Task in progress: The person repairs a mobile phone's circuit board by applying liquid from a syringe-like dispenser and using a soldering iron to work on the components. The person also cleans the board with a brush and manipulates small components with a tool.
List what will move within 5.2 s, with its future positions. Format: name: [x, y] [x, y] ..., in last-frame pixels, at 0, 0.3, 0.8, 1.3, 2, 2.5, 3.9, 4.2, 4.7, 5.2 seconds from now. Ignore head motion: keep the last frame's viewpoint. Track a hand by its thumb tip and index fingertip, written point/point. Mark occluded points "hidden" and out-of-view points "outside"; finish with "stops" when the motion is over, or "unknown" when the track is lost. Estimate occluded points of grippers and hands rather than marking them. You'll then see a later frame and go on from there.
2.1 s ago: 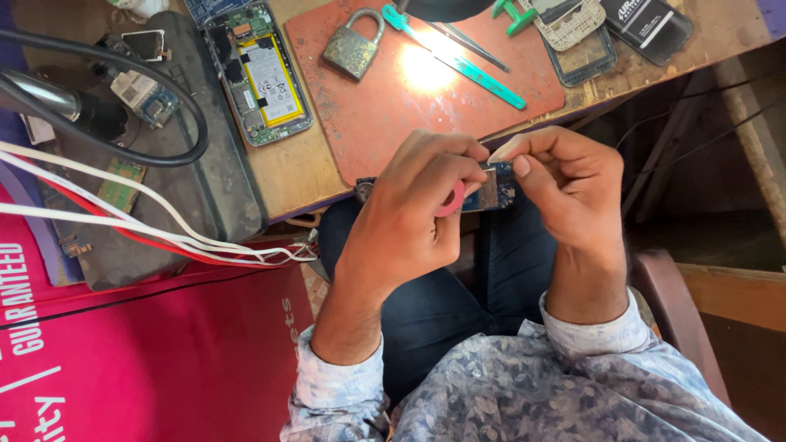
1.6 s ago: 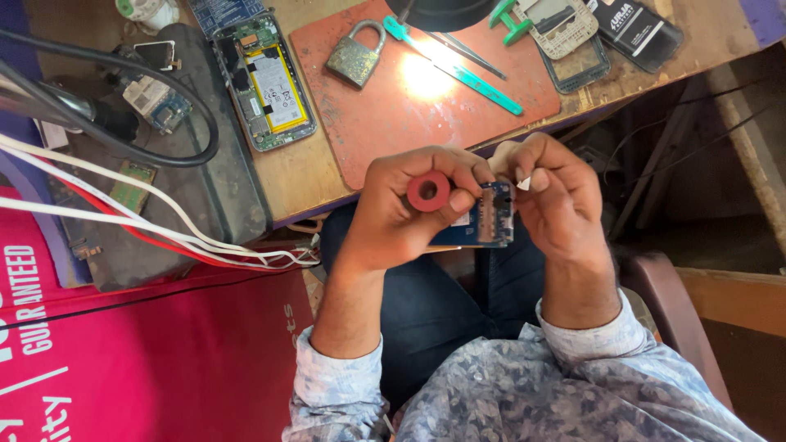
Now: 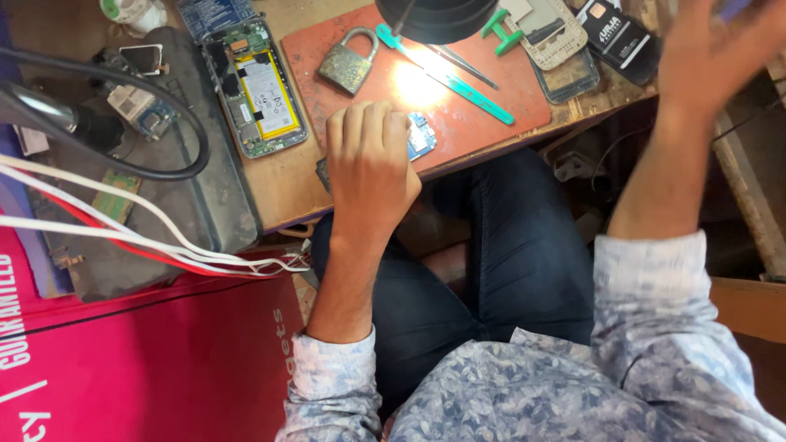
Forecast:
dirty needle-tip squeeze bottle: hidden [537, 127] [502, 139] [502, 141] [648, 55] hidden [666, 19] stops
teal toothbrush: [448, 77] [448, 77] [448, 77] [448, 77] [448, 77] [448, 77] [441, 144] [452, 148] [446, 142] [448, 150]
left hand: [402, 130]/[401, 123] [401, 139]/[400, 132] stops
right hand: [686, 6]/outside [521, 130]/[554, 94] [493, 136]/[525, 114] [495, 135]/[527, 116] [638, 71]/[708, 40] unknown

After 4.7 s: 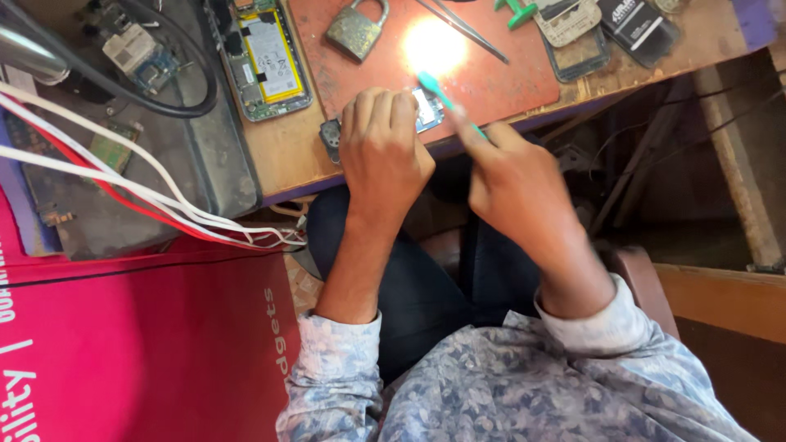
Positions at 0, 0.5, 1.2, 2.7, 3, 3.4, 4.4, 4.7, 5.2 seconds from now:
blue phone circuit board: [386, 123] [388, 126] [389, 127] [391, 123] [403, 100] [397, 90] stops
dirty needle-tip squeeze bottle: outside outside outside outside outside outside [602, 116] [556, 153] [545, 145]
teal toothbrush: [464, 119] [466, 126] [476, 137] [487, 58] stops
right hand: [484, 170]/[459, 117] [487, 168]/[461, 113] [490, 175]/[466, 120] [446, 138]/[422, 110] [452, 90]/[440, 78] [524, 71]/[509, 58] [589, 111]/[617, 78] [530, 153]/[553, 113] [523, 146]/[548, 111]

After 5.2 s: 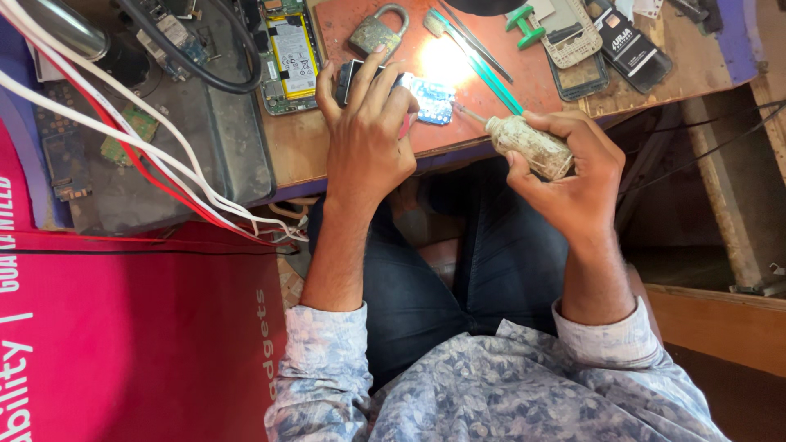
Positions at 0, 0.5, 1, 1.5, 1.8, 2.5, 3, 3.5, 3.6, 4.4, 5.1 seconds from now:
dirty needle-tip squeeze bottle: [531, 146] [562, 158] [712, 20] [697, 25] stops
teal toothbrush: [480, 69] [480, 69] [480, 69] [491, 68] [493, 83] [468, 154] [471, 166] [466, 150] [468, 132] [468, 142] [458, 164]
right hand: [513, 153]/[537, 121] [545, 167]/[576, 144] [722, 23]/outside [518, 83]/[522, 78] [512, 116]/[526, 104] [484, 195]/[475, 149] [485, 206]/[476, 163] [477, 196]/[472, 150] [478, 177]/[475, 130] [479, 190]/[474, 142] [475, 204]/[470, 157]

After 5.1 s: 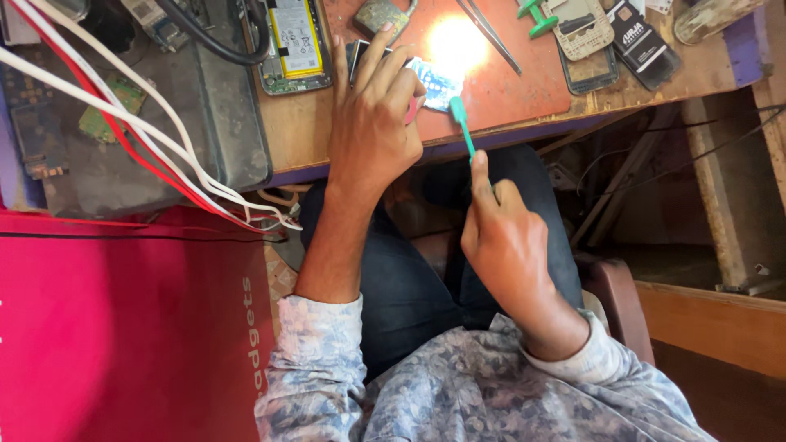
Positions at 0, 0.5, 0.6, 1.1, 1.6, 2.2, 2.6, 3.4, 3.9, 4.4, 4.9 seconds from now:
blue phone circuit board: [405, 76] [405, 78] [406, 78] [406, 75] [405, 77] [405, 75] [409, 72] [412, 80] [409, 88] [416, 101] [422, 105]
small red wire spool: [411, 109] [411, 111] [411, 110] [411, 108] [410, 109] [412, 109] [414, 106] [412, 107] [400, 101] [372, 96] [426, 122]
teal toothbrush: [472, 150] [469, 139] [469, 114] [477, 124] [471, 144] [474, 130] [465, 156] hidden hidden hidden hidden
left hand: [412, 95]/[411, 95] [415, 98]/[412, 95] [414, 97]/[414, 95] [414, 94]/[413, 93] [413, 97]/[413, 95] [415, 94]/[413, 93] [413, 93]/[412, 93] [421, 96]/[417, 94] [409, 88]/[408, 83] [400, 74]/[394, 66] [432, 116]/[432, 104]
right hand: [479, 193]/[478, 143] [475, 195]/[473, 144] [472, 169]/[472, 115] [475, 173]/[482, 117] [474, 194]/[480, 140] [475, 189]/[480, 135] [470, 213]/[474, 162] [594, 37]/[589, 24] [438, 111]/[446, 77] [474, 103]/[467, 91] [520, 112]/[512, 93]

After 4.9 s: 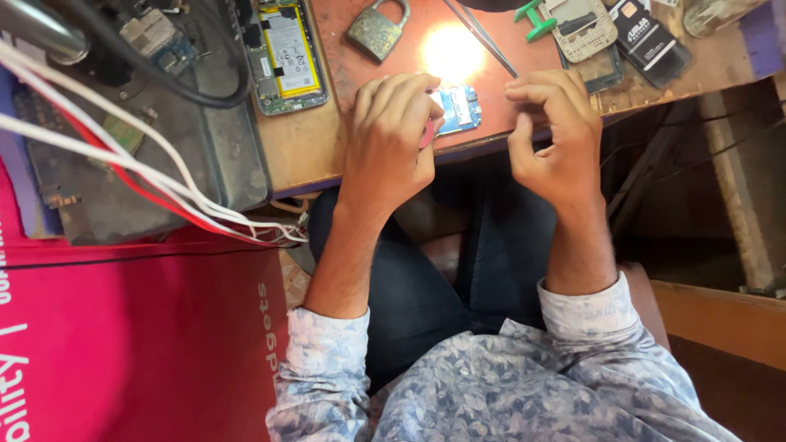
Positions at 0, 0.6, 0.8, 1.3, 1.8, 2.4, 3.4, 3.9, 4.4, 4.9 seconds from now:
small red wire spool: [426, 133] hidden hidden hidden hidden [459, 160] [457, 168] [441, 128] hidden hidden
flux syringe with green plunger: [531, 14] [531, 14] [531, 14] [531, 14] [531, 14] [531, 14] [531, 14] [543, 14] [523, 41] [568, 39]
left hand: [432, 125]/[431, 114] [446, 126]/[440, 116] [444, 126]/[441, 118] [440, 124]/[439, 117] [449, 126]/[446, 116] [485, 148]/[483, 136] [483, 163]/[475, 154] [451, 115]/[443, 111] [440, 112]/[438, 107] [442, 114]/[439, 111]
right hand: [525, 116]/[515, 98] [497, 132]/[480, 108] [499, 136]/[485, 111] [493, 134]/[477, 110] [504, 128]/[497, 112] [492, 150]/[506, 127] [531, 130]/[536, 132] [536, 29]/[545, 19] [536, 61]/[559, 30] [558, 75]/[602, 42]

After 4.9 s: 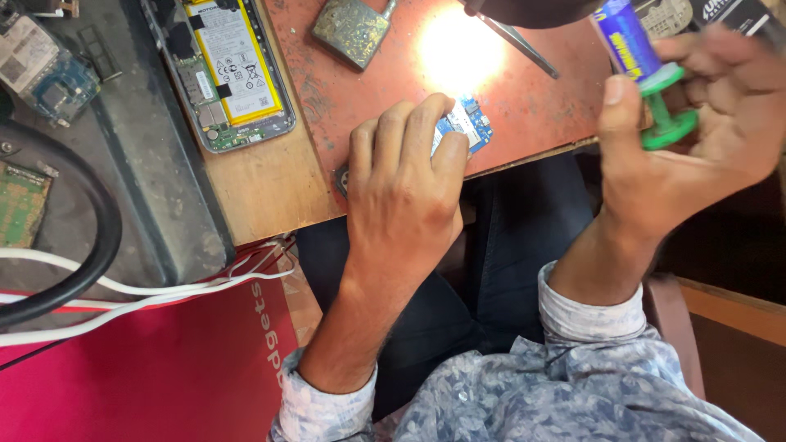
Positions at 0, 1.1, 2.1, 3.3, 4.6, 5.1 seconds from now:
blue phone circuit board: [419, 147] [420, 149] [419, 151] [420, 151] [423, 154] [425, 169]
flux syringe with green plunger: [635, 56] [507, 240] [505, 227] [507, 225] [672, 132] hidden
left hand: [452, 151]/[448, 148] [456, 147]/[447, 148] [465, 147]/[447, 145] [469, 148]/[449, 146] [458, 152]/[451, 148] [468, 170]/[456, 162]
right hand: [609, 92]/[681, 56] [524, 361]/[492, 272] [522, 317]/[489, 260] [520, 313]/[492, 257] [689, 225]/[636, 136] outside

